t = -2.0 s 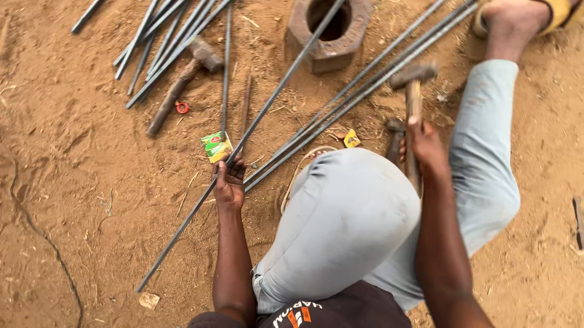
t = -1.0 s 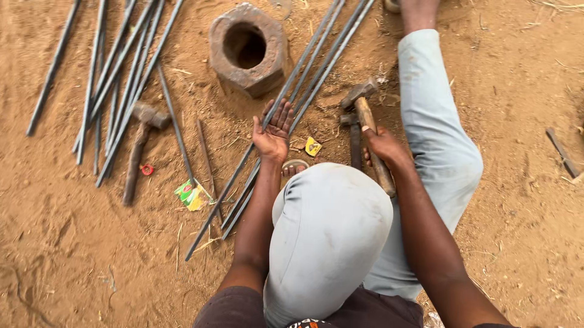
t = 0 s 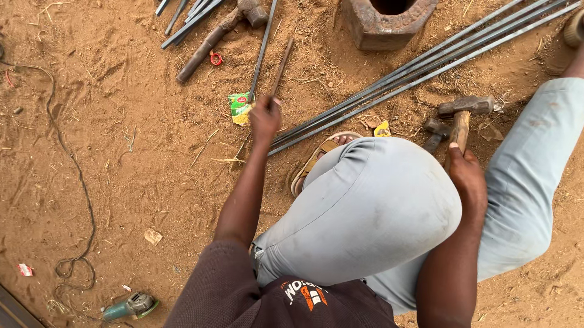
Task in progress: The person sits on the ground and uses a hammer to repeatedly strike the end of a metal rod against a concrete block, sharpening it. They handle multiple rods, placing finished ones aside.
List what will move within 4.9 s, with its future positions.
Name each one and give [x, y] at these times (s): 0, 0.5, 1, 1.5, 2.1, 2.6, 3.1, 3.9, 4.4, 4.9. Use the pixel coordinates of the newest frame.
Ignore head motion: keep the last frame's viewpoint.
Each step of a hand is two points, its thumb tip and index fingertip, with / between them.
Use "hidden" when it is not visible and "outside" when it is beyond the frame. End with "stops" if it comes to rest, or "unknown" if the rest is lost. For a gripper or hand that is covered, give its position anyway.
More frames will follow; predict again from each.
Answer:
wooden-handled hammer with light handle: [459, 137] [461, 143] [463, 159] [458, 168] [446, 146] [445, 131] stops
long grey metal rod: [196, 19] [196, 19] [196, 19] [205, 14] [346, 26] [375, 0] outside outside outside outside
left hand: [277, 98]/[277, 96] [266, 42]/[259, 37] unknown
right hand: [453, 146]/[446, 157] [455, 151]/[448, 157] [457, 163]/[451, 170] [453, 166]/[446, 173] [444, 137]/[439, 147] [443, 124]/[436, 135] [440, 121]/[436, 131] [440, 124]/[436, 130] stops

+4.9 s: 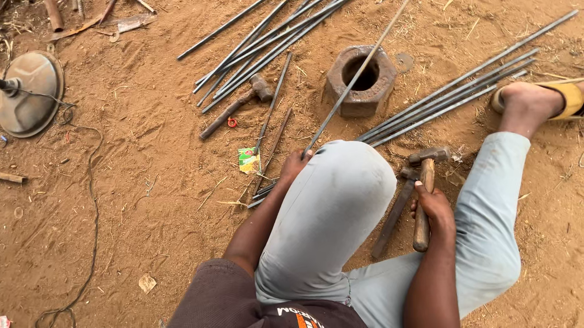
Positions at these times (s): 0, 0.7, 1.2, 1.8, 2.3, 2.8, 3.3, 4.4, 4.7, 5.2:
left hand: [313, 151]/[307, 157] [309, 151]/[306, 157] [311, 154]/[304, 150] [313, 159]/[308, 158] [316, 158]/[309, 150] [318, 156]/[312, 157] [318, 155]/[312, 159] [324, 156]/[316, 162] [325, 157]/[316, 163] [327, 159]/[320, 159]

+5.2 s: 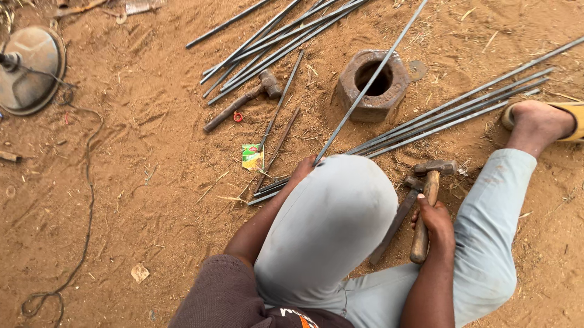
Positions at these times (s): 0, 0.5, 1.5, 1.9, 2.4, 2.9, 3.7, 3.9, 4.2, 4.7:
wooden-handled hammer with light handle: [428, 200] [436, 224] [433, 182] [430, 187] [430, 181] [426, 185] stops
long grey metal rod: [372, 80] [397, 78] [400, 62] [398, 65] [393, 66] [386, 72] [387, 71] [388, 69] [376, 81] [378, 74]
left hand: [330, 161]/[324, 160] [325, 174]/[322, 181] [340, 164]/[338, 161] [343, 168]/[343, 171] [336, 166]/[337, 169] [337, 169]/[334, 167] [334, 169]/[336, 176] [334, 169]/[336, 176] [334, 160]/[341, 172] [356, 116]/[373, 128]
right hand: [420, 195]/[420, 204] [426, 221]/[433, 230] [535, 94]/[565, 98] [538, 97]/[567, 102] [536, 93]/[563, 97] [530, 96]/[554, 99] [530, 94]/[552, 98] [530, 94]/[551, 99] [531, 93]/[551, 98] [535, 90]/[554, 96]

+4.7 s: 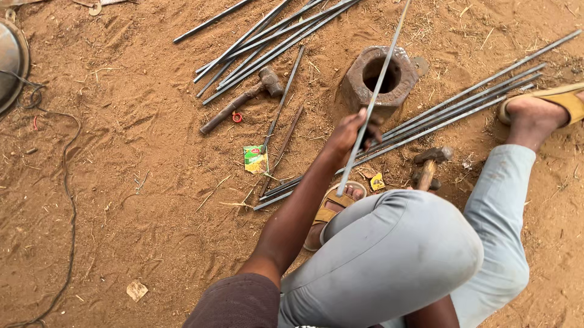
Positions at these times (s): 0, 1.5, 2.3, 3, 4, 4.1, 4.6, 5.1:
wooden-handled hammer with light handle: [426, 178] [426, 181] [426, 181] [424, 180] [416, 96] [402, 104] [408, 131] [406, 132]
long grey metal rod: [384, 68] [429, 57] [423, 61] [371, 83] [370, 105] [369, 106] [377, 100] [427, 91]
left hand: [362, 111]/[378, 124] [415, 43]/[430, 64] [415, 44]/[439, 58] [338, 138]/[341, 148] [334, 167]/[335, 182] [334, 167]/[336, 181] [347, 157]/[350, 167] [426, 64]/[434, 72]
right hand: [530, 82]/[545, 88] [530, 81]/[540, 88] [530, 81]/[538, 88] [524, 83]/[530, 90] [407, 100]/[414, 100] [398, 107]/[407, 105] [396, 137]/[406, 141] [396, 135]/[403, 140]

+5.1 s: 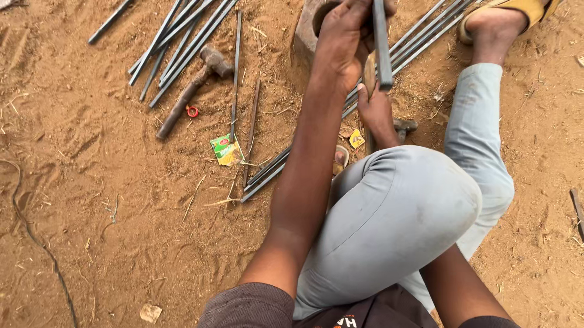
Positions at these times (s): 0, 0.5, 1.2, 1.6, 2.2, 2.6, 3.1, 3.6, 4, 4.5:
wooden-handled hammer with light handle: [369, 77] [369, 79] [367, 62] [358, 42] [366, 42] [415, 35] [397, 41] [386, 49] [409, 64] [410, 65]
long grey metal rod: [380, 27] [377, 25] [322, 58] [323, 60] [315, 96] [314, 116] [311, 113] [310, 119] stops
left hand: outside/[382, 3] outside [302, 133]/[312, 132] [305, 135]/[316, 133] [279, 213]/[286, 219] [265, 276]/[266, 290] [263, 271]/[269, 283] [261, 274]/[269, 287] [253, 268]/[260, 281] [250, 273]/[255, 285]
right hand: [359, 83]/[367, 86] [357, 81]/[370, 81] [363, 79]/[366, 82] [352, 44]/[357, 46] [361, 45]/[372, 34] outside [392, 12]/[389, 20] [378, 6]/[380, 10] [406, 56]/[404, 69] unknown

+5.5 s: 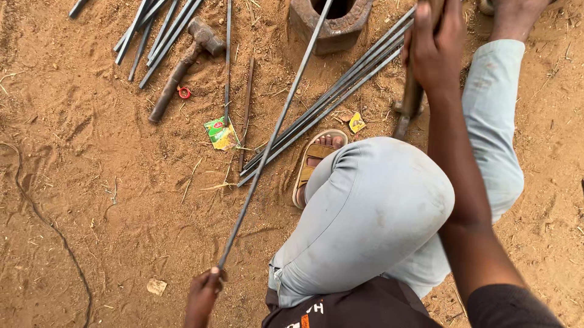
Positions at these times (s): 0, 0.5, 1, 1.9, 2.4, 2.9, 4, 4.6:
wooden-handled hammer with light handle: [424, 46] [395, 27] [410, 28] [411, 21] [405, 41] [398, 111] stops
long grey metal rod: [287, 105] [281, 99] [282, 102] [293, 95] [296, 95] [317, 26] outside outside
left hand: [218, 270]/[227, 281] [195, 265]/[205, 272] [199, 259]/[208, 260] [229, 237]/[238, 239] [230, 238]/[236, 239] [293, 113]/[295, 116] outside outside
right hand: [418, 9]/[418, 8] [391, 4]/[391, 10] outside outside [402, 31]/[401, 43] [398, 129]/[393, 137] [398, 120]/[395, 125] [400, 119]/[398, 124]

